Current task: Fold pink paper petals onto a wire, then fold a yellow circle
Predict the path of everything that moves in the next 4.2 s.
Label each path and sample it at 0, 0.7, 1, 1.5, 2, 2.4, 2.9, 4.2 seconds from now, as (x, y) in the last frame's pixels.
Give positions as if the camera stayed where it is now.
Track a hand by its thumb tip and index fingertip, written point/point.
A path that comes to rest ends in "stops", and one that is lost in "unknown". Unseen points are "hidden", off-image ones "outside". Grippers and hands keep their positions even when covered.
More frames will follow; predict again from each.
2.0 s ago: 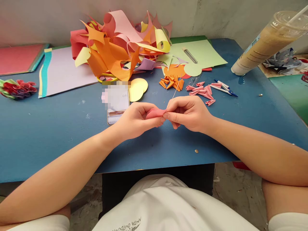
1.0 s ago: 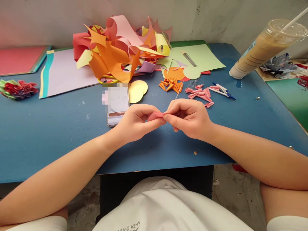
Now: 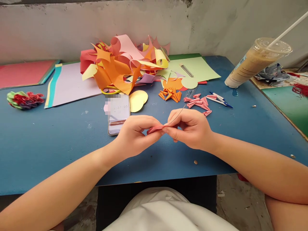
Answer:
folded pink paper petal: (156, 129) (160, 132) (160, 134) (160, 134) (153, 130) (154, 130) (155, 130) (156, 124)
thin metal wire: (177, 114) (180, 141) (179, 144) (177, 150) (181, 128) (177, 118) (177, 119) (171, 106)
left hand: (166, 132)/(162, 138) (162, 133)/(166, 137) (164, 135)/(169, 138) (163, 135)/(170, 137) (164, 131)/(161, 135) (165, 133)/(161, 135) (165, 136)/(161, 138) (169, 133)/(166, 134)
right hand: (164, 132)/(168, 134) (167, 134)/(159, 138) (168, 134)/(162, 138) (165, 136)/(166, 141) (165, 132)/(161, 134) (164, 130)/(163, 134) (164, 134)/(168, 137) (162, 129)/(164, 131)

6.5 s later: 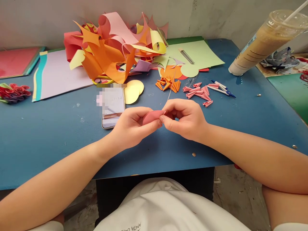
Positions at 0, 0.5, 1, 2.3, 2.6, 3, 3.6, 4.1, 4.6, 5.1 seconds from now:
folded pink paper petal: (154, 116) (152, 114) (151, 113) (160, 124) (162, 121) (162, 117) (163, 119) (163, 119) stops
thin metal wire: (169, 95) (170, 96) (168, 91) (146, 108) (146, 110) (148, 108) hidden hidden hidden hidden
left hand: (165, 123)/(154, 130) (163, 121)/(161, 124) (166, 123)/(163, 121) (157, 116)/(153, 92) (158, 110)/(156, 109) (155, 109)/(157, 105) (161, 112)/(158, 108) (160, 115)/(161, 113) (160, 112)/(153, 101) (158, 113)/(151, 94)
right hand: (160, 119)/(164, 121) (158, 117)/(164, 119) (159, 111)/(162, 115) (160, 119)/(160, 121) (159, 113)/(158, 118) (160, 111)/(165, 117) (157, 114)/(163, 118) (159, 115)/(162, 117) (157, 113)/(164, 118) (155, 114)/(163, 119)

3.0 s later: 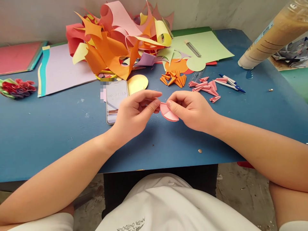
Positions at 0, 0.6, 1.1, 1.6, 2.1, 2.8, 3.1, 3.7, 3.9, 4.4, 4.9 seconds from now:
folded pink paper petal: (168, 112) (169, 114) (169, 114) (167, 113) (167, 115) (161, 114) (156, 111) (160, 100) (158, 103) (158, 101) (157, 100)
thin metal wire: (153, 103) hidden hidden hidden hidden hidden hidden (183, 88) (187, 87) (188, 85) hidden
left hand: (161, 103)/(163, 99) (167, 107)/(164, 103) (166, 109)/(167, 108) (166, 106)/(159, 95) (165, 108)/(157, 87) (164, 110)/(151, 69) (165, 116)/(152, 70) (169, 109)/(168, 105) (163, 113)/(167, 108) (168, 109)/(166, 107) (168, 105)/(164, 109)
right hand: (166, 106)/(171, 112) (163, 108)/(169, 113) (164, 110)/(168, 112) (163, 108)/(170, 113) (161, 108)/(169, 114) (162, 108)/(162, 112) (157, 115)/(163, 115) (166, 106)/(172, 109) (163, 109)/(170, 111) (165, 104)/(169, 105) (163, 101)/(164, 103)

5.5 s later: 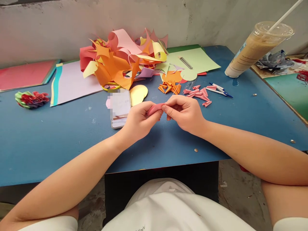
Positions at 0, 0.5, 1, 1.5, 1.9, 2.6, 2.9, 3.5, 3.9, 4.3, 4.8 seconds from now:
folded pink paper petal: (155, 108) (156, 110) (155, 111) (155, 110) (156, 112) (157, 113) (158, 116) (154, 112) (157, 120) (157, 115) (158, 115)
thin metal wire: hidden hidden hidden hidden hidden (173, 101) (172, 104) (170, 100) (169, 98) stops
left hand: (164, 111)/(156, 120) (163, 113)/(155, 121) (163, 114)/(153, 123) (165, 113)/(149, 123) (165, 115)/(156, 124) (165, 117)/(163, 124) (165, 120)/(160, 127) (166, 118)/(160, 123) (170, 126)/(164, 129) (167, 120)/(161, 127) (166, 119)/(161, 128)
right hand: (160, 109)/(163, 111) (161, 112)/(166, 115) (162, 111)/(163, 115) (160, 111)/(162, 112) (159, 114)/(164, 115) (161, 113)/(167, 119) (161, 118)/(170, 122) (160, 112)/(158, 116) (162, 120)/(165, 124) (161, 114)/(167, 119) (161, 116)/(170, 119)

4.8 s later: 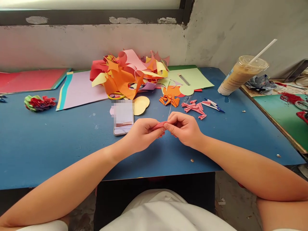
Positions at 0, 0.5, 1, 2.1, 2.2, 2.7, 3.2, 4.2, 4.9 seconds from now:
thin metal wire: (170, 110) (170, 108) (171, 110) (173, 112) (173, 111) (171, 111) (172, 113) (172, 118) (168, 111)
left hand: (167, 129)/(161, 137) (168, 132)/(162, 136) (167, 132)/(162, 138) (166, 127)/(162, 134) (165, 130)/(159, 136) (164, 130)/(151, 134) (165, 130)/(155, 135) (166, 130)/(160, 137) (164, 129)/(156, 137)
right hand: (162, 126)/(170, 130) (164, 127)/(162, 127) (163, 129)/(168, 131) (163, 126)/(167, 128) (162, 127)/(168, 129) (163, 127)/(166, 127) (163, 127)/(167, 130) (163, 131)/(171, 132) (163, 128)/(162, 129)

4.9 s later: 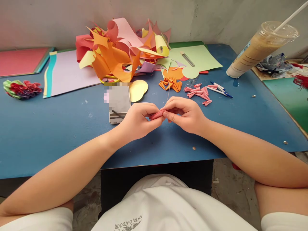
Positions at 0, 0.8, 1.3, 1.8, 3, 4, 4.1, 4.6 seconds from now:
folded pink paper petal: (157, 114) (156, 111) (158, 115) (162, 109) (157, 106) (165, 134) (165, 133) (162, 122)
thin metal wire: (168, 94) (165, 94) (168, 97) (169, 93) (178, 91) (172, 118) (172, 117) (165, 101)
left hand: (164, 116)/(154, 125) (165, 116)/(154, 120) (166, 120)/(153, 123) (157, 117)/(166, 119) (162, 109)/(149, 113) (169, 138)/(160, 137) (169, 138)/(161, 135) (166, 127)/(156, 124)
right hand: (163, 115)/(161, 116) (163, 111)/(165, 112) (162, 118)/(166, 118) (163, 112)/(170, 107) (174, 96)/(177, 102) (168, 104)/(173, 107) (168, 104)/(173, 107) (172, 103)/(176, 106)

